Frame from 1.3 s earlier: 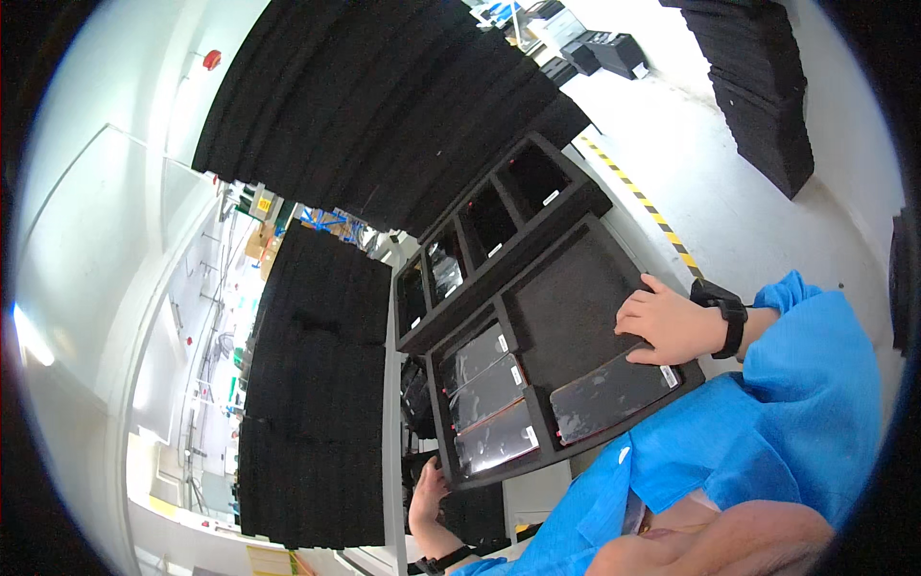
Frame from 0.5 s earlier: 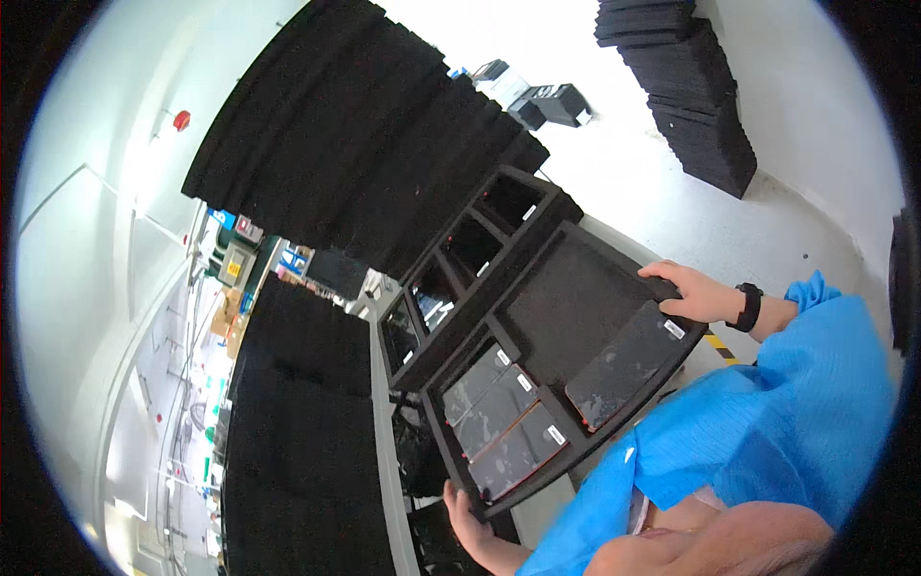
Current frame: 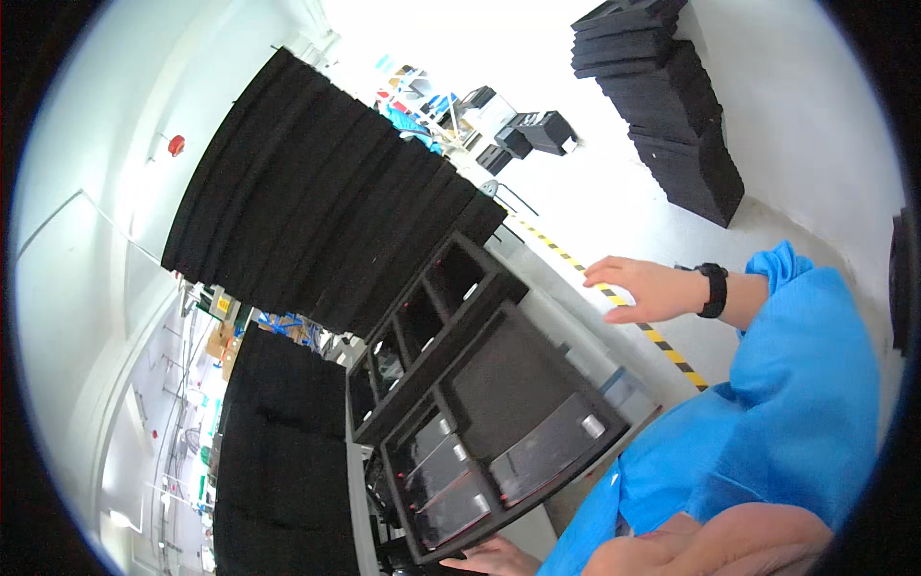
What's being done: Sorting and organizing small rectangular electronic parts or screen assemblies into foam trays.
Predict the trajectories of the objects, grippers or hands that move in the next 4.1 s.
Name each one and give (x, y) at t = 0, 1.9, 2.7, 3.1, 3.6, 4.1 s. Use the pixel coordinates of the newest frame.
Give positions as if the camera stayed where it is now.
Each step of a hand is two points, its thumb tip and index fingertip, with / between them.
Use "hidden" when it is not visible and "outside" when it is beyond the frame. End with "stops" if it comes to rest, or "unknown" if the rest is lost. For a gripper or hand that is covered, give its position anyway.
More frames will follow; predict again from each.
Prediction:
left hand: (452, 540)/(452, 528) (570, 540)/(552, 525) (569, 533)/(555, 517) (546, 526)/(515, 549) (456, 509)/(425, 523) (427, 519)/(416, 518)
right hand: (611, 321)/(592, 287) (261, 90)/(260, 72) (486, 300)/(462, 298) (503, 332)/(456, 309) (573, 439)/(541, 413) (562, 436)/(567, 405)

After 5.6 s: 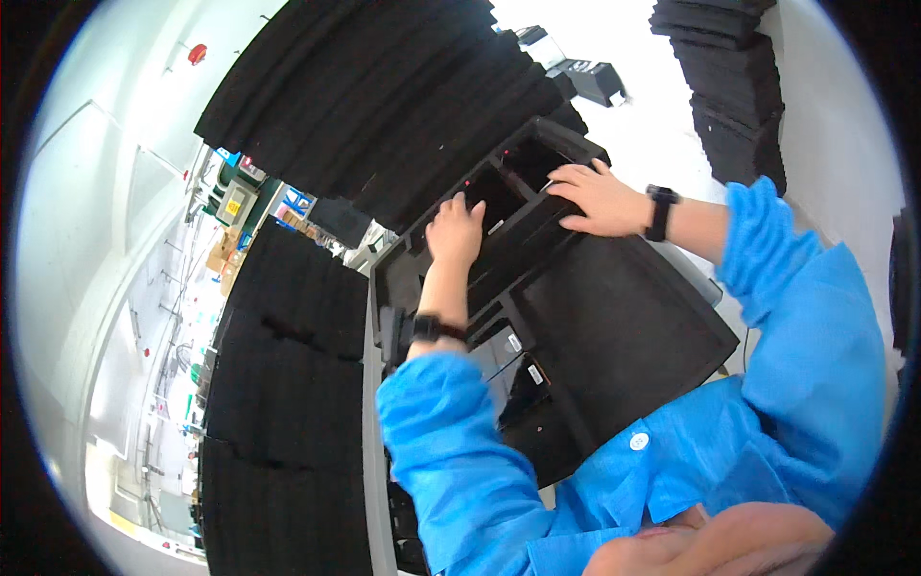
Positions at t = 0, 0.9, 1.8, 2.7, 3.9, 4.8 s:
wide black foam tray: (590, 346) (592, 340) (596, 329) (573, 342) (576, 332) (577, 350)
phone screen assembly: (489, 199) (504, 185) stops
phone screen assembly: (497, 350) (468, 342) (460, 226) (448, 230) stops
phone screen assembly: (518, 387) (518, 387) (518, 387) (495, 400) (405, 265) (401, 270)
left hand: (480, 206)/(457, 194) (431, 353)/(426, 340) (463, 253)/(436, 235) (466, 433)/(450, 416) (387, 262)/(375, 268) (461, 472)/(452, 456)
right hand: (568, 222)/(555, 190) (655, 274)/(624, 248) (649, 272)/(621, 251) (650, 270)/(619, 252) (654, 270)/(626, 251) (680, 312)/(664, 266)

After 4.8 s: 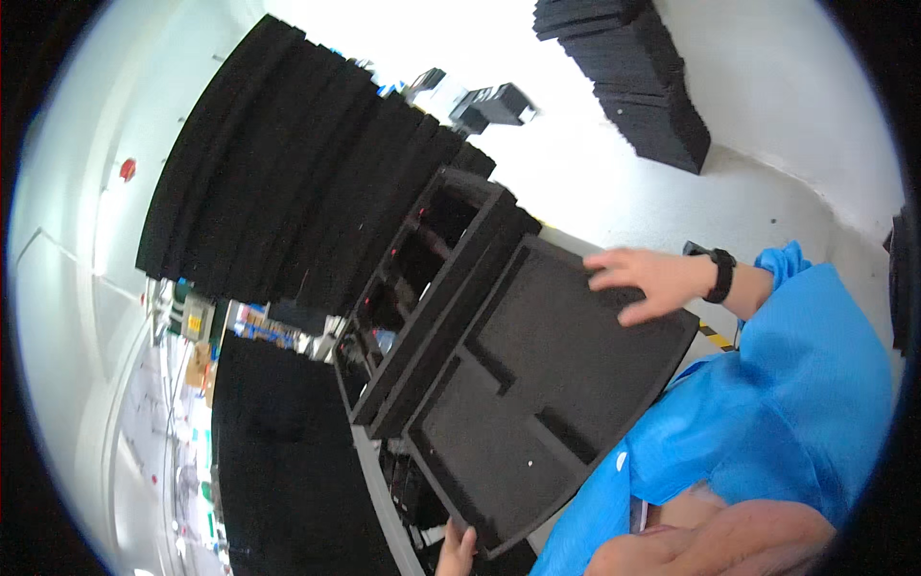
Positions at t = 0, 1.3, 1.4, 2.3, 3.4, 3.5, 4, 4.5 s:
wide black foam tray: (540, 389) (732, 219) (745, 205) (738, 146) (714, 87) hidden hidden hidden
left hand: (477, 529)/(465, 517) (667, 252)/(649, 257) (673, 270)/(659, 276) (695, 298)/(685, 310) (686, 438)/(669, 446) (661, 452)/(641, 460) (470, 557)/(422, 565) outside
right hand: (626, 318)/(597, 281) (795, 256)/(791, 255) (792, 244)/(792, 244) (775, 189)/(793, 188) (617, 212)/(597, 198) (577, 204)/(553, 189) (496, 240)/(470, 227) (525, 202)/(499, 191)

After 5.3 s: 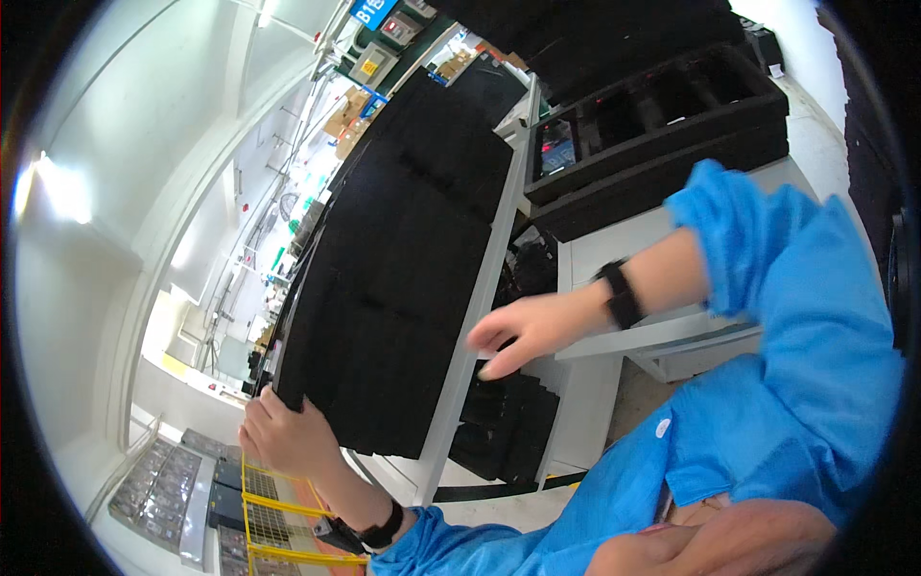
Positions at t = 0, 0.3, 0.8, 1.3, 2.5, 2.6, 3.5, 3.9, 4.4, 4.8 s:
wide black foam tray: (288, 338) (297, 356) (425, 353) (695, 297) (716, 267) (722, 269) (834, 134) (836, 102) hidden hidden
narrow four-slot black foam tray: hidden hidden hidden hidden hidden hidden hidden hidden outside (675, 90)
left hand: (293, 402)/(268, 393) (345, 423)/(327, 422) (321, 521)/(318, 485) (492, 413)/(488, 382) (639, 400)/(653, 368) (640, 404)/(652, 370) (721, 409)/(705, 382) (726, 411)/(705, 382) (698, 446)/(669, 448) (599, 375)/(556, 381)
right hand: (489, 376)/(477, 347) (367, 383)/(393, 380) (535, 268)/(521, 285) (802, 233)/(790, 244) outside unknown

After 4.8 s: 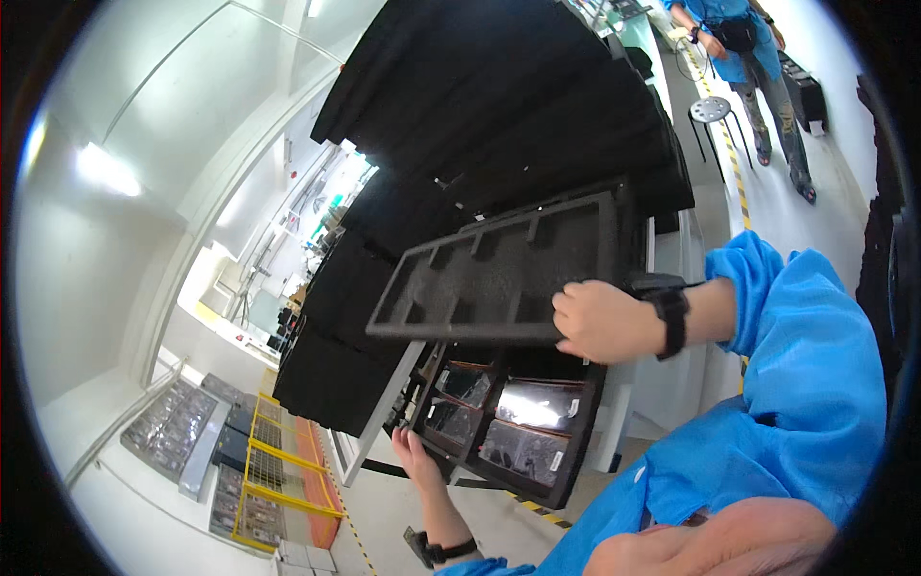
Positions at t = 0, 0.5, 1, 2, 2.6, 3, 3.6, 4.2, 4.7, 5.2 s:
wide black foam tray: (497, 420) (497, 420) (497, 420) (497, 396) (475, 416) (479, 411) (472, 411) (473, 397) (468, 391) (487, 425)
narrow four-slot black foam tray: (497, 276) (485, 397) (494, 401) (508, 405) (483, 428) (483, 428) (480, 427) (480, 422) (483, 418) (497, 401)
left hand: (408, 432)/(399, 424) (396, 419)/(384, 416) (412, 414)/(407, 411) (413, 409)/(424, 401) (386, 443)/(397, 436) (386, 445)/(395, 437) (387, 441)/(396, 433) (393, 429)/(401, 422) (400, 424)/(409, 417) (412, 421)/(418, 415)
right hand: (570, 352)/(577, 331) (541, 497)/(551, 482) (531, 506)/(533, 489) (575, 489)/(592, 491) (560, 489)/(560, 490) (561, 485)/(560, 494) (559, 477)/(562, 474) (553, 473)/(541, 494) (546, 478)/(546, 491) (586, 446)/(605, 451)

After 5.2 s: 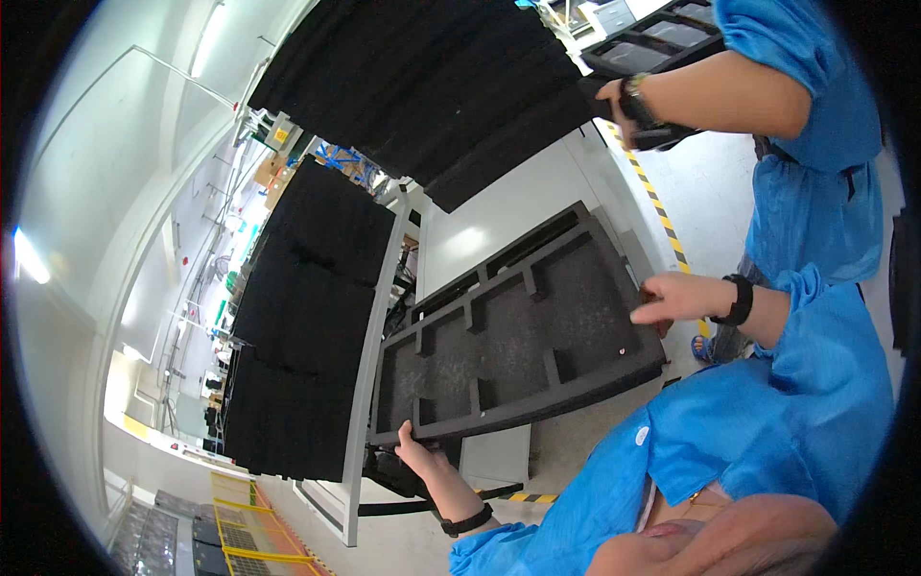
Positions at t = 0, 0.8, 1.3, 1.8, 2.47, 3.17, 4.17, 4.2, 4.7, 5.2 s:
narrow four-slot black foam tray: (504, 338) (515, 210) stops
phone screen assembly: hidden (550, 274) (547, 269) (578, 152) (566, 167) stops
phone screen assembly: hidden (563, 320) (566, 319) (523, 272) (521, 192) stops
phone screen assembly: hidden (586, 358) (586, 358) (586, 358) (586, 358) (572, 369) (485, 221) stops
phone screen assembly: hidden (457, 340) (457, 340) (457, 340) (459, 338) (461, 337) (460, 350) (459, 348) (438, 342) (446, 239)
left hand: (405, 423)/(406, 419) (508, 338)/(485, 321) (554, 343)/(520, 305) (493, 258)/(486, 247) (535, 201)/(508, 186) (502, 389)/(490, 341) (474, 377)/(459, 338) (474, 375)/(459, 337) (449, 343)/(452, 330) (435, 246)/(440, 234)
right hand: (631, 308)/(642, 322) (566, 243)/(561, 232) (548, 258)/(562, 250) (581, 157)/(596, 151) (577, 190)/(575, 179) (612, 381)/(589, 330) (478, 220)/(487, 207) (481, 223)/(488, 208) (494, 267)/(496, 242) (494, 272)/(493, 246)

